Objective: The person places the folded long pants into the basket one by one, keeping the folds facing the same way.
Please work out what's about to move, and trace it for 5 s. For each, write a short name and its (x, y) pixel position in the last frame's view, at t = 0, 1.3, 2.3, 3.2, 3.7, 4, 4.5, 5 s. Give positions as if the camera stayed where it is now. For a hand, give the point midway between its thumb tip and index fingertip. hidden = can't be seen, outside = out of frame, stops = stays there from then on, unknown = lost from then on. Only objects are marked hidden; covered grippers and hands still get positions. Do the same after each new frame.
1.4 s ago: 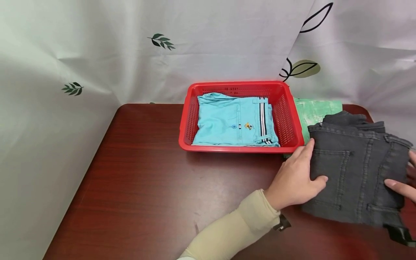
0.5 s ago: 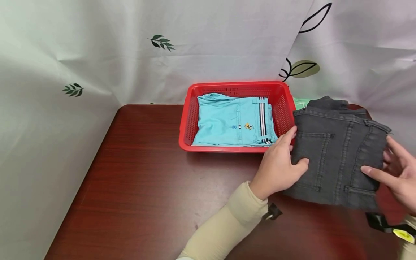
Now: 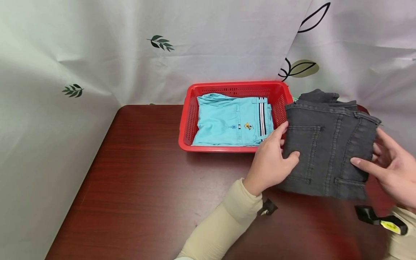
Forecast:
folded dark gray jeans: (329, 147) (302, 132) (278, 123) (253, 112) (238, 109) (233, 107) (226, 110) (221, 113)
left hand: (294, 137) (266, 123) (243, 115) (222, 110) (208, 107) (203, 107) (195, 109) (193, 110)
right hand: (364, 142) (332, 128) (308, 119) (272, 114) (257, 114) (251, 113) (242, 114) (238, 115)

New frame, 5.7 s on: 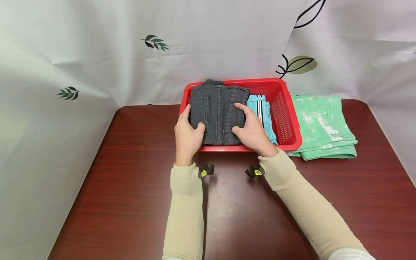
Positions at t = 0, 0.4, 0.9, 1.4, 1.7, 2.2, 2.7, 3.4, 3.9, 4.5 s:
left hand: (191, 112) (192, 113) (194, 114) (197, 116) (199, 118) (200, 120) (200, 119) (202, 117) (207, 115) (216, 114)
right hand: (233, 114) (233, 115) (233, 116) (233, 117) (233, 118) (231, 122) (230, 119) (231, 117) (248, 112) (275, 109)

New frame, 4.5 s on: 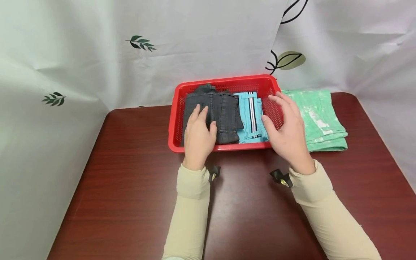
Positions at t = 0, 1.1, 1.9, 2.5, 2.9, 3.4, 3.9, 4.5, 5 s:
left hand: (207, 113) (234, 115) (273, 124) (307, 138) (320, 147) (316, 152) (304, 150) (303, 150) (304, 154)
right hand: (265, 106) (312, 104) (330, 108) (337, 110) (337, 112) (333, 116) (329, 119) (323, 126) (325, 133)

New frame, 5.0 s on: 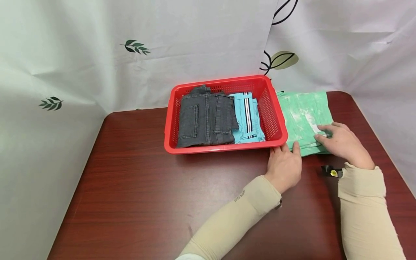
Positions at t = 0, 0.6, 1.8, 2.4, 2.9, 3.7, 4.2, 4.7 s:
folded green and white pants: (305, 123) (308, 131) (313, 138) (313, 138) (316, 142) (319, 145) (324, 145) (330, 142)
left hand: (299, 153) (296, 157) (294, 149) (294, 151) (294, 152) (300, 145) (308, 146) (316, 146)
right hand: (320, 132) (323, 141) (335, 132) (333, 135) (341, 136) (344, 141) (350, 142) (357, 139)

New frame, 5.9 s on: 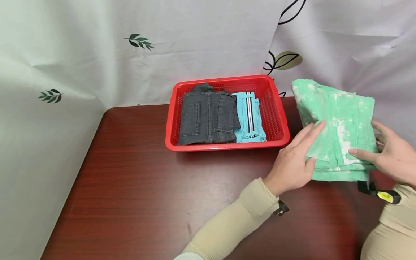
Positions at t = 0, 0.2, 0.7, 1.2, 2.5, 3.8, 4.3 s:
folded green and white pants: (337, 133) (337, 130) (332, 126) (326, 123) (312, 114) (288, 102) (276, 99)
left hand: (322, 141) (321, 140) (315, 135) (308, 132) (288, 124) (260, 116) (249, 113)
right hand: (367, 133) (365, 132) (359, 131) (354, 129) (343, 118) (316, 108) (302, 105)

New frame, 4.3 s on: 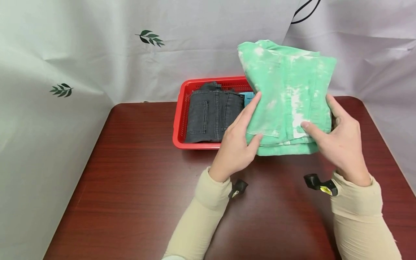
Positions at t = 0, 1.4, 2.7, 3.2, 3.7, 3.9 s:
folded green and white pants: (288, 100) (251, 94) (232, 101) (231, 103) (230, 106) (230, 107)
left hand: (260, 113) (223, 108) (205, 108) stops
right hand: (314, 106) (278, 99) (258, 103) unknown

